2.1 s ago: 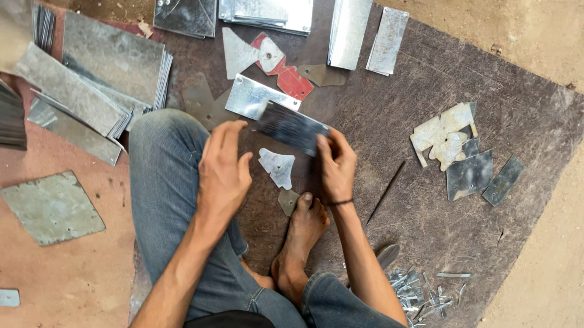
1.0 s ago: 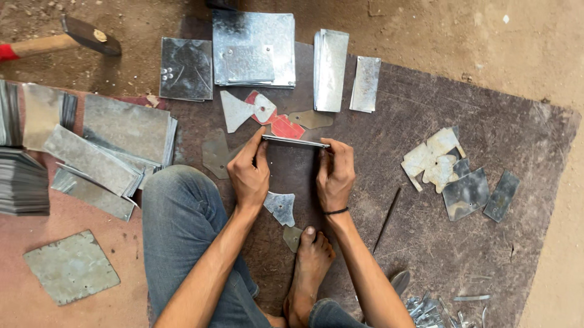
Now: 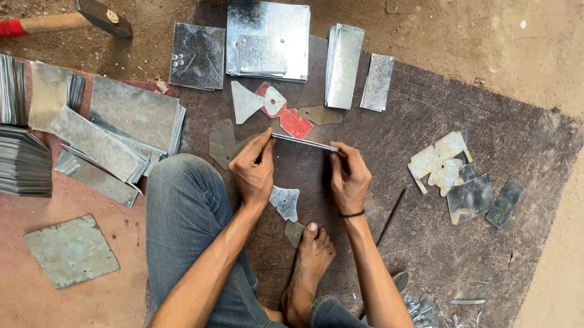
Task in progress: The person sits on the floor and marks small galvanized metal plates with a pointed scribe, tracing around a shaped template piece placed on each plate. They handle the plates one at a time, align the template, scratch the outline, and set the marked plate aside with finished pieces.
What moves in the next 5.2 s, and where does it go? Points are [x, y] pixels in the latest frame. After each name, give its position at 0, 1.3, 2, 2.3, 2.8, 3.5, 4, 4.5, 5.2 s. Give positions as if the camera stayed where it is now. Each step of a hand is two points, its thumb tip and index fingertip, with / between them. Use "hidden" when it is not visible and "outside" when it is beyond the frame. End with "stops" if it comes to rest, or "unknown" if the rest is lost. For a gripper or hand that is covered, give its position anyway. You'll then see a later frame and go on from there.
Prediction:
rectangular galvanized plate: [304, 143] [266, 67] stops
stack of square metal plates: hidden outside outside outside outside outside [446, 124] [426, 126] [430, 121]
left hand: [271, 140]/[268, 129] [330, 112]/[328, 108] [341, 132]/[341, 125] [348, 123]/[348, 119] [330, 138]/[331, 133] [306, 150]/[302, 147] [325, 117]/[321, 115] [321, 96]/[313, 97] [319, 100]/[312, 96]
right hand: [335, 154]/[335, 141] [400, 158]/[405, 149] outside outside outside outside [462, 108]/[442, 91] [419, 147]/[426, 92] [408, 175]/[426, 111]

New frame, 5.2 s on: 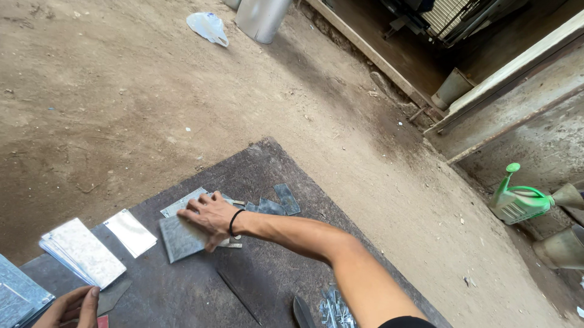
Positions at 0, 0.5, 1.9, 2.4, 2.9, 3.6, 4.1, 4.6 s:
square galvanized plate: [184, 237] [182, 326] outside stops
left hand: [95, 288]/[86, 293] [93, 287]/[82, 294] [66, 316]/[62, 317] [50, 321]/outside outside outside unknown
right hand: [214, 255]/[176, 216] outside/[163, 319] outside outside outside outside outside [187, 306]/[181, 294]

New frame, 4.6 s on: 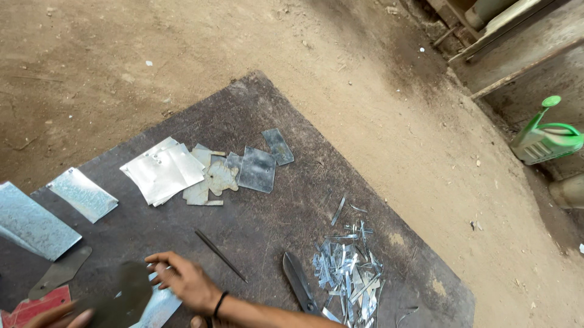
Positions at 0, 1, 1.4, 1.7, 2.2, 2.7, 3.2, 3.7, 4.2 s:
square galvanized plate: [160, 305] [146, 299] [142, 301] [156, 309] [166, 314] [166, 315] [165, 315] [166, 315] [179, 326]
olive heart-shaped template: hidden [133, 304] [129, 310] [144, 318] [158, 320] [159, 322] [158, 323] [158, 323] outside
right hand: [157, 275]/[152, 261] [166, 265]/[166, 258] [159, 279]/[152, 256] [168, 287]/[167, 261] [188, 287]/[185, 278] [189, 287]/[187, 277] [186, 289]/[184, 278] [188, 288]/[185, 278] [201, 295]/[204, 286]

